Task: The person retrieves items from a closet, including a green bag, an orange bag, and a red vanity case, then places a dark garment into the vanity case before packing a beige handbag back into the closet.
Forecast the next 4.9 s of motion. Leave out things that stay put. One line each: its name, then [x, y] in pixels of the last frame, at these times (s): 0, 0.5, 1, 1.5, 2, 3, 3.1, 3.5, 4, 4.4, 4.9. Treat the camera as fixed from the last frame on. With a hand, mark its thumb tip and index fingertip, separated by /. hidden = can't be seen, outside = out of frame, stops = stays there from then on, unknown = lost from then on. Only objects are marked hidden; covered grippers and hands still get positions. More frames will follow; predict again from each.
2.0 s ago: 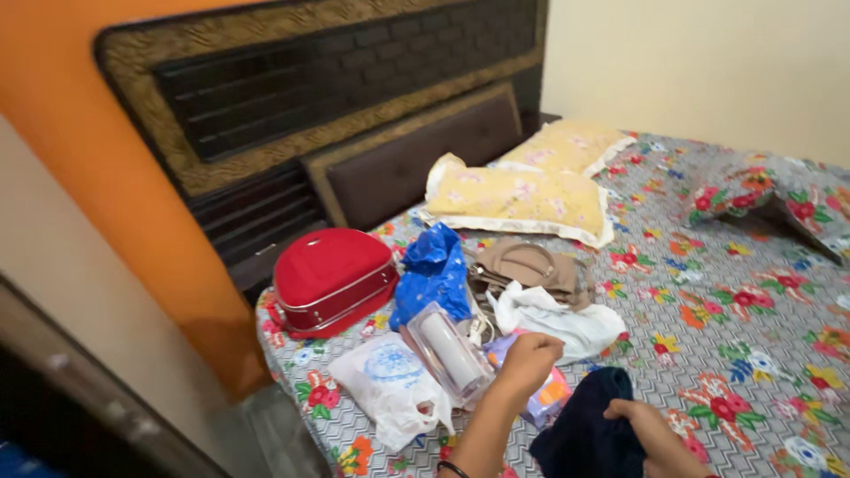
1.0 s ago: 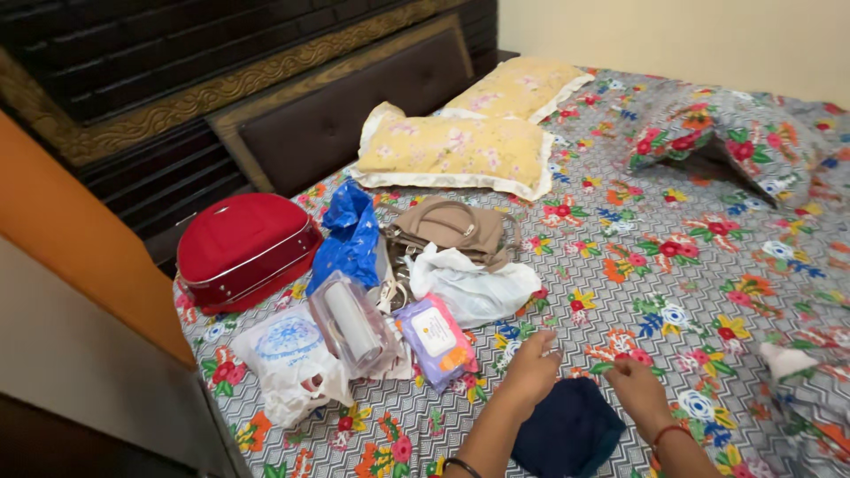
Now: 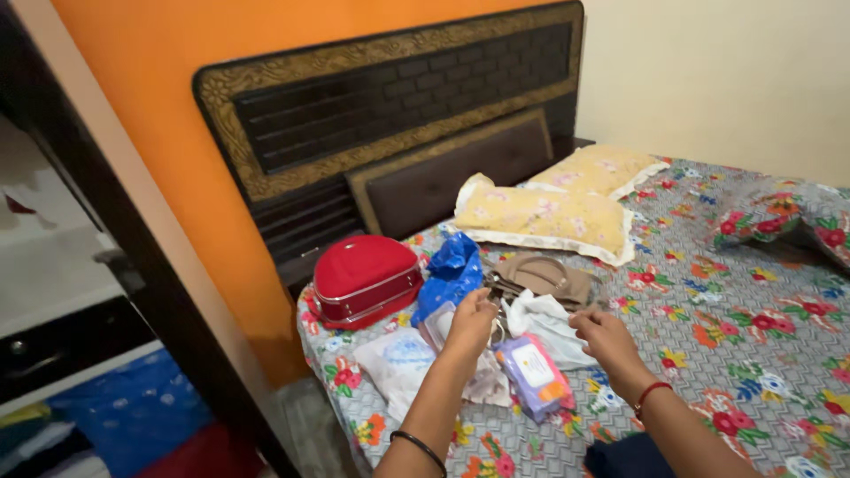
red vanity case: [367, 280] [367, 280] [367, 280] [367, 280] [367, 280] [385, 277] [385, 279] [385, 283] [384, 278] [395, 274] [406, 270]
left hand: [495, 305]/[489, 290] [427, 278]/[424, 268] [417, 273]/[414, 265] [418, 260]/[412, 255] [408, 261]/[401, 261] [350, 268]/[334, 268] [350, 271]/[332, 269] [346, 269]/[329, 282] [350, 264]/[341, 265] [363, 267]/[341, 261] [381, 277]/[360, 267]
right hand: [575, 320]/[570, 323] [505, 283]/[501, 290] [493, 274]/[488, 282] [487, 265]/[485, 273] [470, 256]/[467, 264] [407, 249]/[409, 256] [401, 250]/[404, 254] [390, 262]/[397, 249] [394, 253]/[407, 248] [402, 243]/[414, 247] [386, 236]/[389, 228]

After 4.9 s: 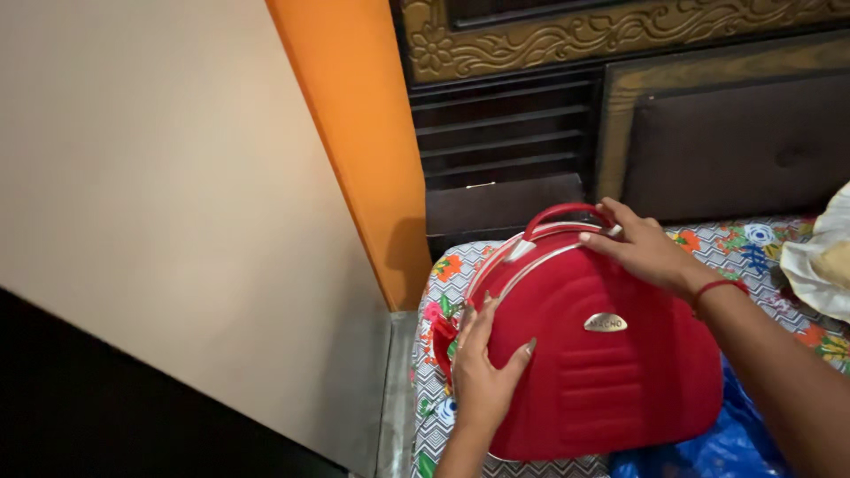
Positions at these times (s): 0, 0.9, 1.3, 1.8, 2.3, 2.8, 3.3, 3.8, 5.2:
red vanity case: [595, 343] [585, 371] [601, 395] outside hidden hidden hidden hidden hidden
left hand: [528, 348]/[493, 299] [546, 292]/[529, 273] [577, 320]/[561, 310] outside unknown
right hand: [586, 236]/[605, 204] [618, 266]/[629, 252] [666, 301]/[677, 284] outside unknown

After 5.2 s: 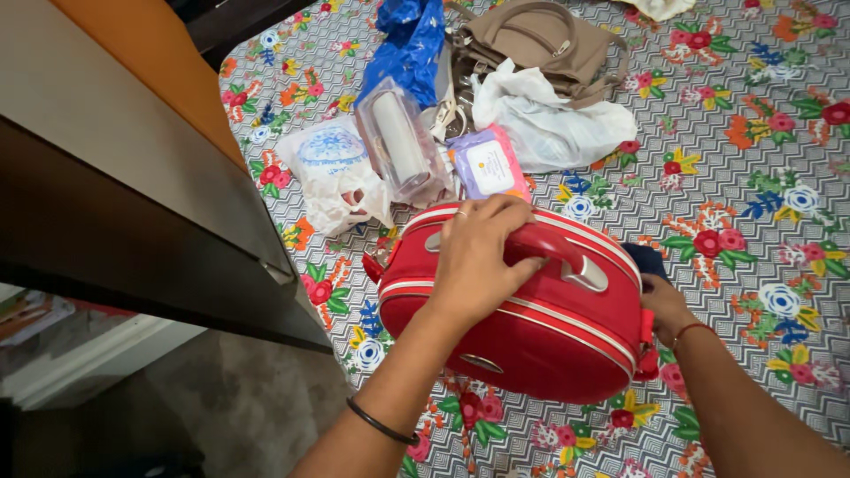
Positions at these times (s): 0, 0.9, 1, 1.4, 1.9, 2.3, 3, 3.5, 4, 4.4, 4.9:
red vanity case: [511, 305] [514, 319] [515, 319] [515, 310] [513, 310] [509, 322] [501, 322] [497, 322] [491, 312] [494, 314] [505, 312]
dark navy cloth: [645, 260] [647, 265] [647, 265] [653, 269] [638, 265] [722, 230] [602, 254] [676, 289] [545, 265] [476, 273] [429, 271]
left hand: [538, 267]/[530, 219] [536, 272]/[532, 224] [538, 273]/[534, 227] [537, 268]/[532, 224] [533, 266]/[529, 220] [538, 265]/[533, 223] [537, 271]/[540, 218] [530, 270]/[528, 207] [472, 234]/[482, 179] [450, 226]/[478, 193] [451, 184]/[490, 206]
right hand: [624, 294]/[633, 279] [668, 263]/[657, 263] [647, 269]/[645, 267] [617, 283]/[603, 283] [637, 290]/[630, 293] [773, 218]/[762, 194] [598, 284]/[636, 257] [660, 313]/[727, 287] [538, 299]/[580, 272] [504, 320]/[507, 268] [445, 310]/[438, 280]

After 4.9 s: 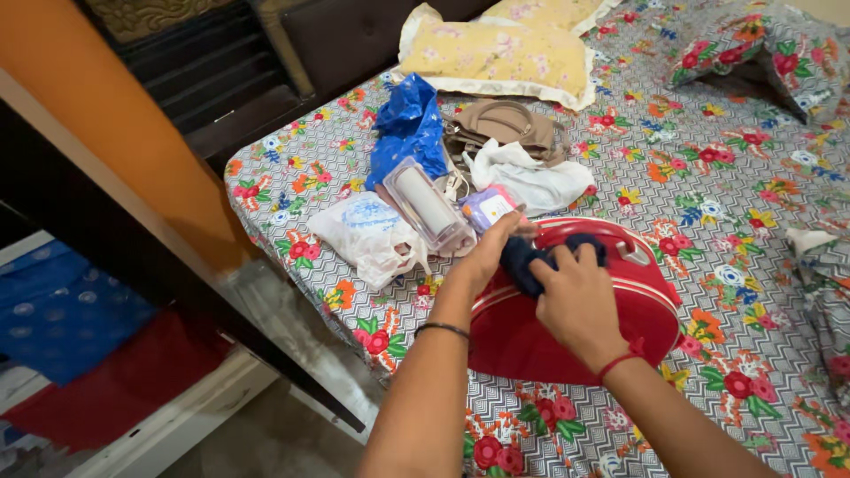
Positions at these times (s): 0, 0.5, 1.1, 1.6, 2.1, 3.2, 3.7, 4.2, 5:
dark navy cloth: [542, 259] [582, 169] [585, 206] [522, 214] [467, 193] [497, 238] [438, 268] [471, 254] [570, 226]
left hand: [514, 213]/[538, 228] [531, 280]/[539, 235] [531, 268]/[537, 234] [524, 216]/[511, 214] [488, 203]/[452, 190] [497, 261]/[480, 230] [454, 288]/[425, 272] [487, 281]/[470, 248] [535, 250]/[552, 213]
right hand: [549, 293]/[538, 272] [608, 185]/[611, 163] [607, 199]/[604, 198] [546, 223]/[536, 194] [568, 222]/[565, 218] [573, 222]/[571, 217] [572, 227]/[571, 222] [577, 227]/[585, 209] [557, 244]/[588, 203]

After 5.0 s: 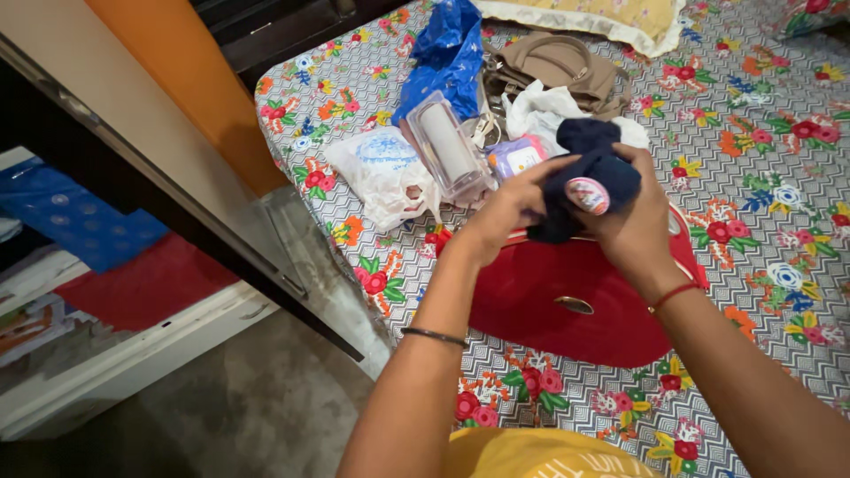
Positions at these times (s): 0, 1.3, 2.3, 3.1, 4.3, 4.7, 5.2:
red vanity case: [582, 281] [581, 279] [588, 261] [592, 263] [590, 297] [589, 300] [591, 305]
dark navy cloth: [584, 179] [626, 219] [739, 196] [615, 148] [585, 213] [632, 228] [527, 212]
left hand: [540, 204]/[571, 163] [545, 226]/[546, 185] [537, 224]/[498, 200] [565, 175]/[546, 167] [597, 280]/[571, 228] [592, 290]/[568, 239] [597, 291]/[575, 242]
right hand: [566, 199]/[614, 155] [580, 246]/[585, 216] [727, 186]/[732, 175] [627, 155]/[626, 178] [583, 231]/[594, 251] [625, 235]/[635, 240] [533, 232]/[511, 225]

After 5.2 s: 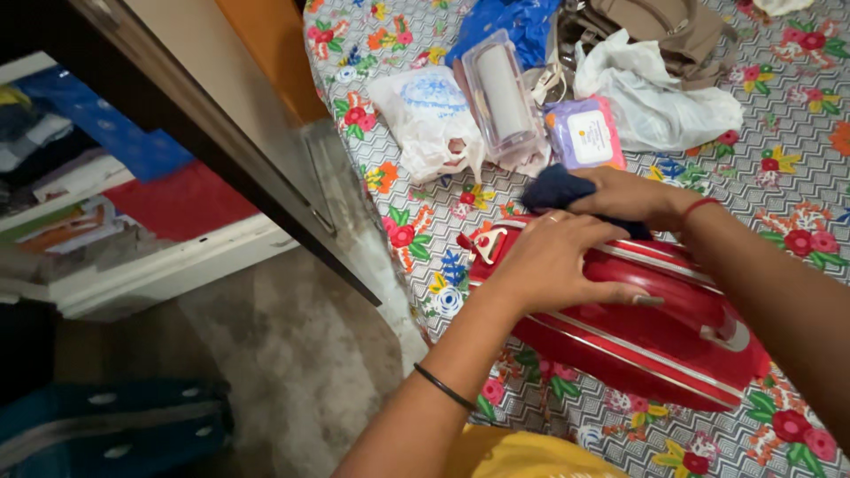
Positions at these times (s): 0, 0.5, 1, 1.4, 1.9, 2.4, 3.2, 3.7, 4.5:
red vanity case: [622, 312] [618, 314] [616, 317] [612, 295] [620, 294] [612, 285] [617, 281] [615, 281] [614, 288]
dark navy cloth: [568, 195] [625, 221] [759, 282] [843, 394] hidden outside outside stops
left hand: [633, 301]/[619, 237] [619, 322]/[609, 253] [623, 310]/[613, 237] [611, 242]/[604, 193] [581, 197]/[592, 172] [632, 216]/[594, 162] [619, 228]/[616, 166] [610, 224]/[607, 173] [598, 216]/[592, 197]
right hand: [571, 213]/[546, 201] [630, 233]/[628, 236] [733, 270]/[735, 282] [740, 197]/[758, 167] [664, 336]/[634, 285] [815, 351]/outside [783, 278]/[838, 250] [693, 239]/[725, 218] [704, 247]/[714, 239]

